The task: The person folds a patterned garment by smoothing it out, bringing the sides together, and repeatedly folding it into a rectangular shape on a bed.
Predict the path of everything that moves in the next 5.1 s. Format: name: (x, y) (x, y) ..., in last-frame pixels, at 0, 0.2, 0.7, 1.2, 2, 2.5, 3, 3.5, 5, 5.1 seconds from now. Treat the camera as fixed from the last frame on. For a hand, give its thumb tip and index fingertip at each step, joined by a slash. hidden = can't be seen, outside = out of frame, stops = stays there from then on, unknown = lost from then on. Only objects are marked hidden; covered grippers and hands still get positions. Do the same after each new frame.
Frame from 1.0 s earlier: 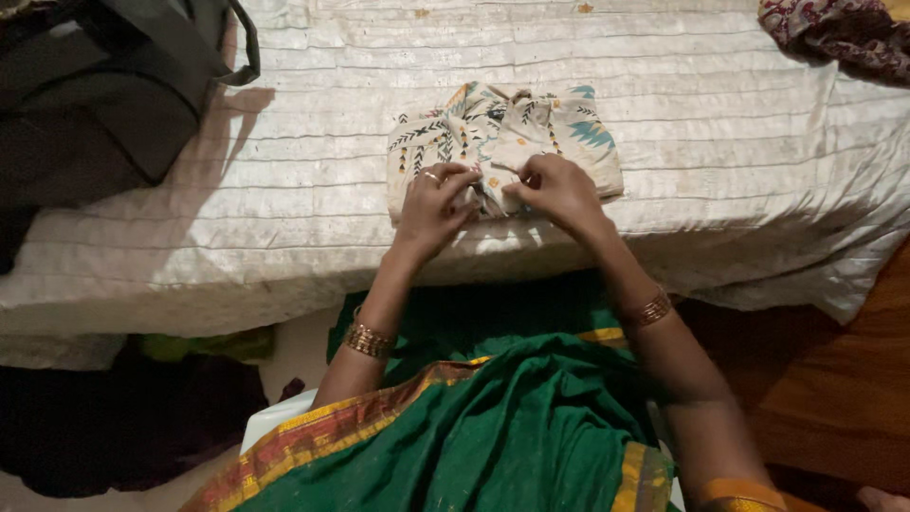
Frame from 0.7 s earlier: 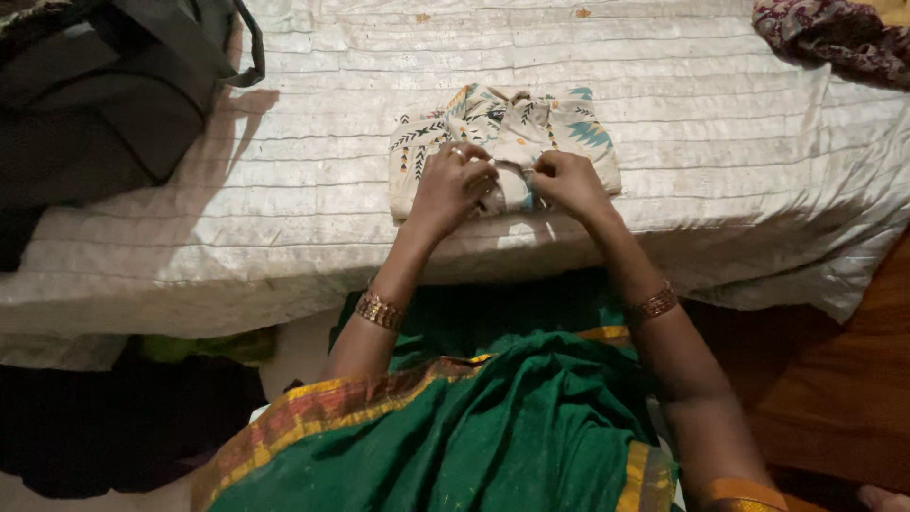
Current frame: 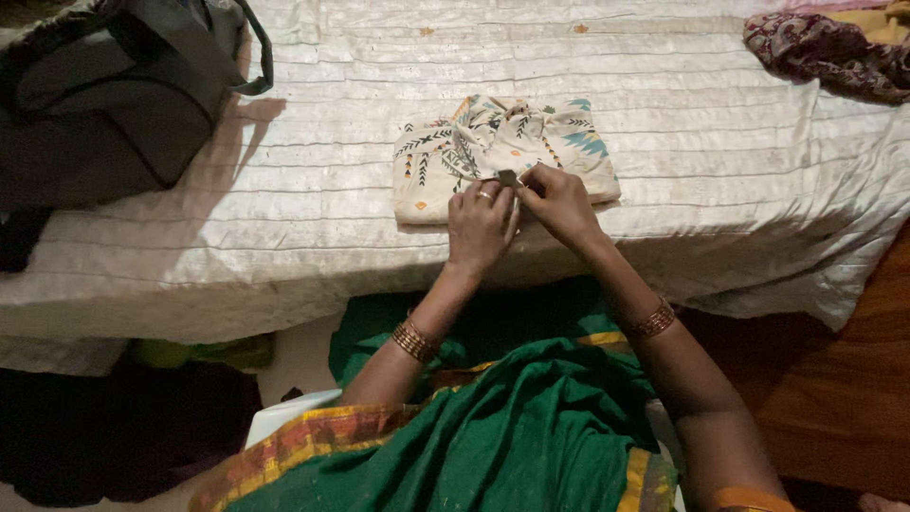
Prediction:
left hand: (515, 210)/(507, 188) (520, 219)/(498, 176) (518, 222)/(510, 186) (520, 226)/(512, 193) (519, 226)/(512, 190) (521, 228)/(512, 189) (518, 227)/(508, 189) (497, 204)/(476, 169) (425, 172)/(427, 166) (433, 177)/(431, 164)
right hand: (521, 190)/(526, 182) (512, 197)/(510, 189) (498, 138)/(481, 128) (565, 142)/(565, 136) (538, 113)/(542, 99) (534, 91)/(546, 60) (502, 163)/(506, 131) (493, 174)/(490, 142) (569, 162)/(572, 157) (576, 160)/(577, 151)

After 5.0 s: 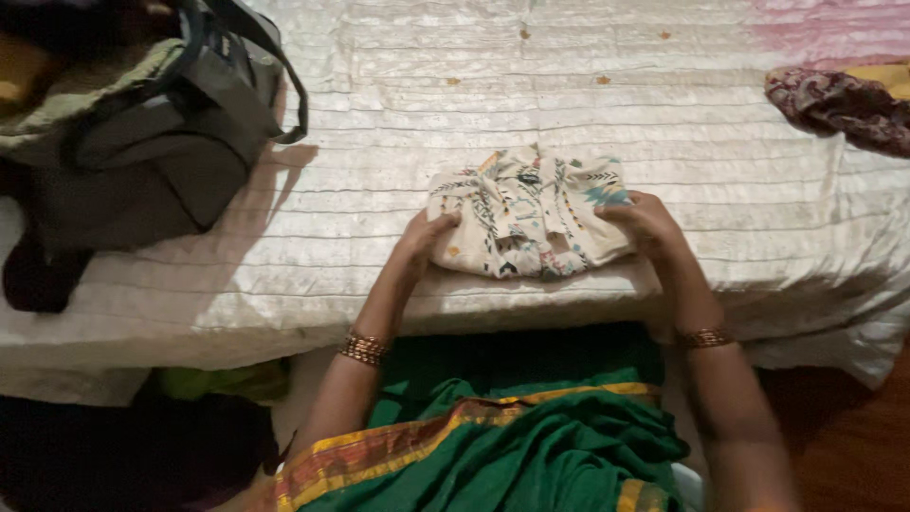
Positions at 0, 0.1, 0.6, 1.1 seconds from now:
cream patterned garment: (532, 216) (535, 215) (522, 222) (453, 230)
left hand: (457, 216)/(458, 209) (464, 220)/(462, 208) (477, 229)/(452, 175) (428, 223)/(406, 157)
right hand: (597, 210)/(600, 204) (605, 208)/(605, 199) (572, 216)/(548, 166) (466, 226)/(437, 186)

